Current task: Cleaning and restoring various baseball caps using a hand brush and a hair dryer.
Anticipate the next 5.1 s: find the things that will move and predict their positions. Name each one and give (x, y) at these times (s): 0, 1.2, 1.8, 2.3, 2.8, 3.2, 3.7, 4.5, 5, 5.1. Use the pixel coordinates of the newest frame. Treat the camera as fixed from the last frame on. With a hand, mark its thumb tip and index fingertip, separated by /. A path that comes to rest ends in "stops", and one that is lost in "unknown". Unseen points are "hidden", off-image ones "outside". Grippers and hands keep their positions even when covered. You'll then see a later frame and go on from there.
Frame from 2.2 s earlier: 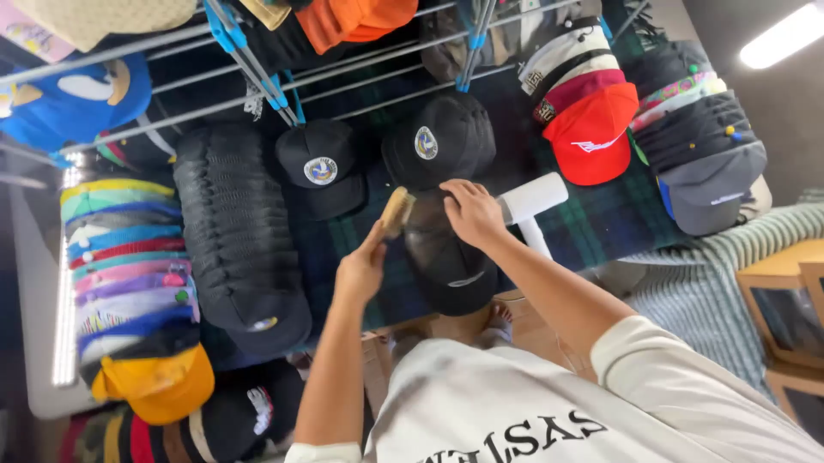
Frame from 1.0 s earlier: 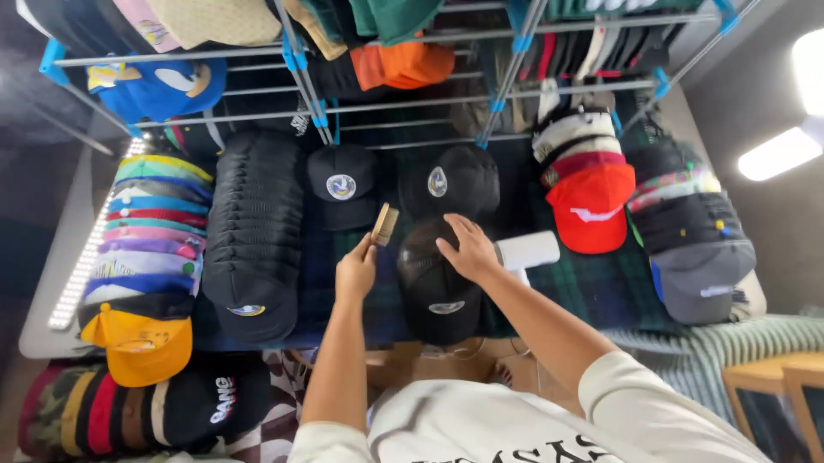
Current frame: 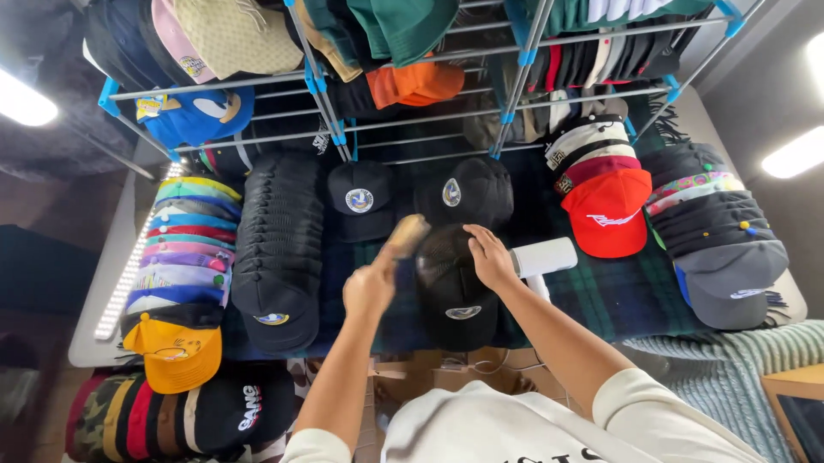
wooden hand brush: (404, 239) (410, 296) (457, 292) (446, 317) (398, 288) (412, 313) (424, 323) (422, 340) (372, 337) (338, 332)
left hand: (391, 265)/(393, 245) (416, 330)/(403, 311) (438, 324)/(444, 302) (429, 344)/(427, 334) (400, 318)/(394, 321) (409, 344)/(405, 347) (431, 353)/(419, 347) (410, 365)/(399, 355) (369, 365)/(367, 373) (343, 359)/(339, 362)
right hand: (472, 240)/(464, 227) (476, 240)/(466, 229) (476, 241)/(465, 229) (476, 241)/(467, 228) (478, 242)/(468, 229) (477, 242)/(468, 229) (477, 241)/(467, 228) (473, 244)/(466, 229) (491, 271)/(481, 256) (519, 284)/(508, 274)

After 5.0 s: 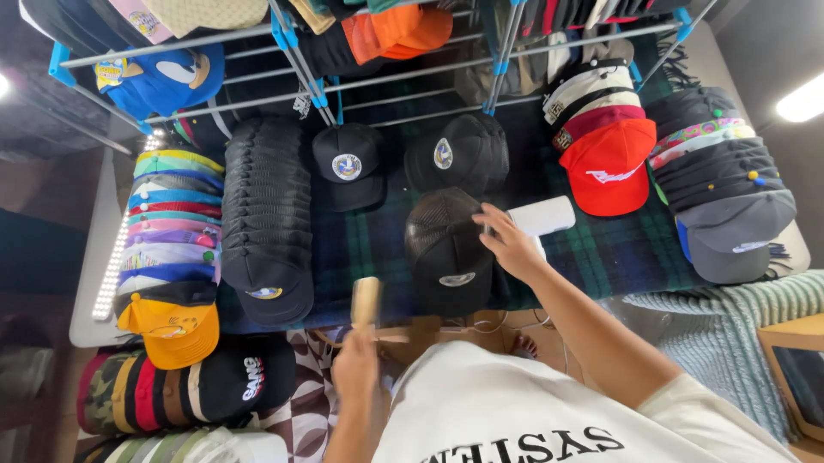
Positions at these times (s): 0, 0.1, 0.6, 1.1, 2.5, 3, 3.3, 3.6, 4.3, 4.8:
wooden hand brush: (366, 306) (331, 304) (511, 232) (490, 223) (480, 192) (482, 297) (512, 293) (541, 289) (530, 258) (467, 186)
left hand: (364, 334)/(363, 341) (337, 330)/(334, 332) (456, 251)/(465, 243) (442, 220)/(436, 199) stops
right hand: (483, 236)/(472, 220) (512, 247)/(501, 238) (498, 255)/(516, 224) (501, 242)/(500, 212) (487, 205)/(485, 203) (508, 313)/(494, 295) (442, 321)/(437, 317) (564, 310)/(553, 289) (545, 282)/(544, 262) (490, 187)/(478, 178)

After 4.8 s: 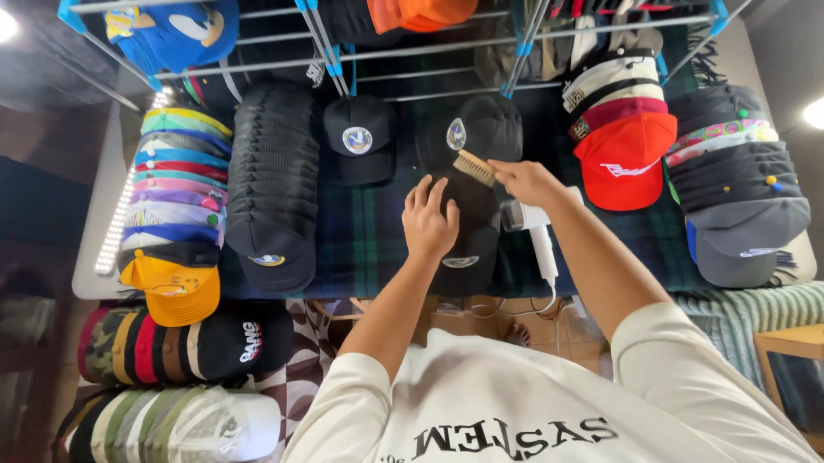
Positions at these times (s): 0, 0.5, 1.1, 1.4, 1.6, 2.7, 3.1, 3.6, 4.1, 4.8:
wooden hand brush: (478, 168) (511, 266) (503, 274) (500, 278) (547, 237) (500, 264) (503, 210) (569, 239) (603, 236) (610, 254)
left hand: (449, 201)/(443, 181) (450, 203)/(444, 182) (450, 205)/(444, 183) (451, 203)/(445, 182) (452, 204)/(444, 183) (452, 206)/(440, 183) (449, 205)/(437, 183) (414, 249)/(410, 238) (421, 269)/(419, 271) (421, 253)/(420, 251)
right hand: (501, 171)/(489, 161) (531, 259)/(524, 255) (434, 300)/(435, 299) (523, 295)/(514, 285) (560, 268)/(559, 245) (517, 282)/(516, 267) (516, 229)/(517, 216) (568, 258)/(563, 257) (594, 247)/(613, 231) (504, 248)/(503, 236)

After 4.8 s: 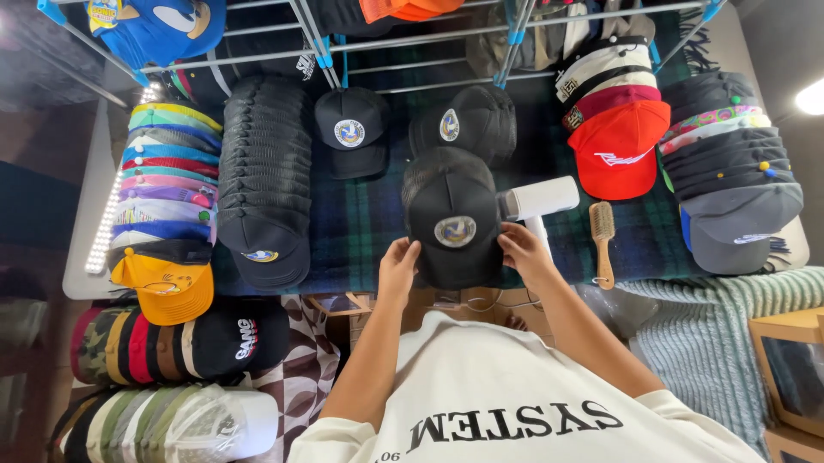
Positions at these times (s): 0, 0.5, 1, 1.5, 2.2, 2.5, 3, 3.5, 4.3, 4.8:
black mesh cap with round logo: (453, 217) (462, 166) (465, 160) (508, 195) (510, 249) (522, 242) (545, 237) (488, 181) (484, 215) (490, 217)
left hand: (417, 244)/(416, 242) (406, 194)/(416, 198) (409, 207)/(418, 196) (431, 223)/(430, 187) (451, 224)/(455, 200) (457, 219)/(464, 197) (472, 221)/(477, 205) (430, 208)/(428, 188) (400, 189)/(438, 200) (426, 193)/(448, 199)
right hand: (501, 237)/(500, 226) (532, 195)/(530, 165) (541, 194)/(546, 159) (601, 117)/(584, 80) (596, 126)/(550, 110) (599, 137)/(545, 126) (607, 140)/(537, 136) (574, 153)/(563, 182) (542, 183)/(536, 193) (552, 188)/(542, 189)

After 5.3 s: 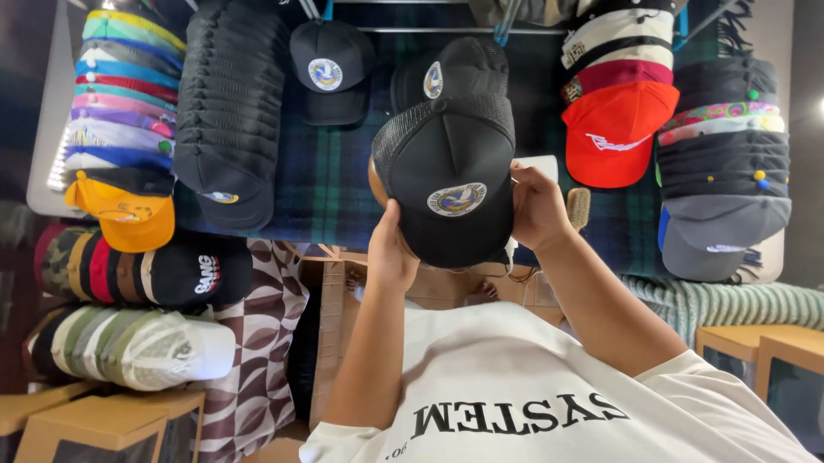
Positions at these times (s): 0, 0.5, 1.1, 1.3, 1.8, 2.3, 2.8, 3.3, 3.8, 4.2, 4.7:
black mesh cap with round logo: (445, 180) (343, 99) (335, 78) (339, 77) (332, 76) stops
black mesh cap with round logo: (451, 71) (451, 71) (451, 71) (451, 71) (451, 71) (458, 80) (444, 59) (456, 170) (413, 181) (420, 190) (415, 195)
left hand: (389, 195)/(414, 185) (310, 134)/(316, 129) (310, 110)/(302, 112) (317, 111)/(307, 105) (312, 113)/(299, 109) (408, 110)/(396, 103) (387, 68)/(393, 72) (406, 141)/(398, 143) (361, 184)/(359, 189) (395, 235)/(393, 239) (405, 230)/(373, 215)
right hand: (510, 165)/(501, 163) (394, 125)/(396, 87) (365, 105)/(376, 85) (369, 103)/(384, 81) (350, 104)/(374, 95) (489, 90)/(499, 81) (530, 74)/(528, 66) (475, 152)/(475, 137) (465, 167)/(467, 153) (468, 170)/(471, 154) (448, 150)/(452, 135)

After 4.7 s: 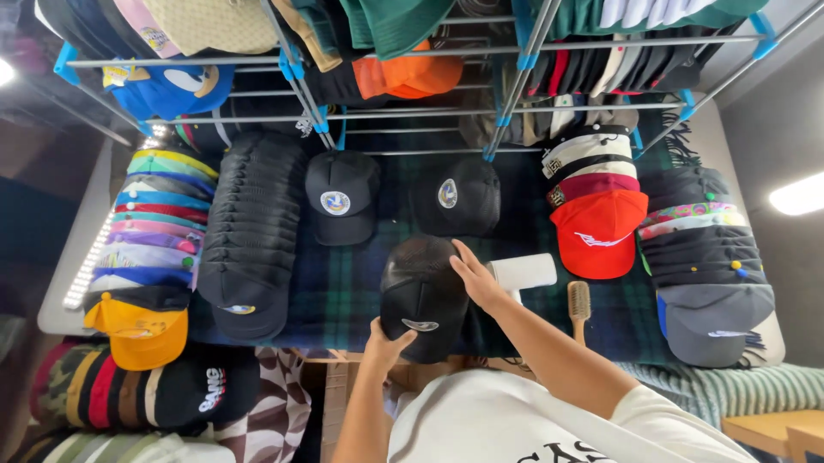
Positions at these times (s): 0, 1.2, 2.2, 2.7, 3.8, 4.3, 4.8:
wooden hand brush: (579, 310) (579, 310) (579, 310) (585, 300) (431, 221) (479, 257) (484, 298)
left hand: (415, 332)/(383, 318) (407, 263)/(406, 245) (429, 249)/(433, 232) (380, 288)/(379, 270) (417, 333)/(398, 320) (416, 339)/(402, 322) (398, 261)/(393, 241)
right hand: (454, 258)/(455, 243) (446, 257)/(449, 236) (443, 261)/(462, 246) (566, 322)/(581, 296) (440, 233)/(442, 232) (490, 273)/(490, 256) (492, 325)/(493, 301)

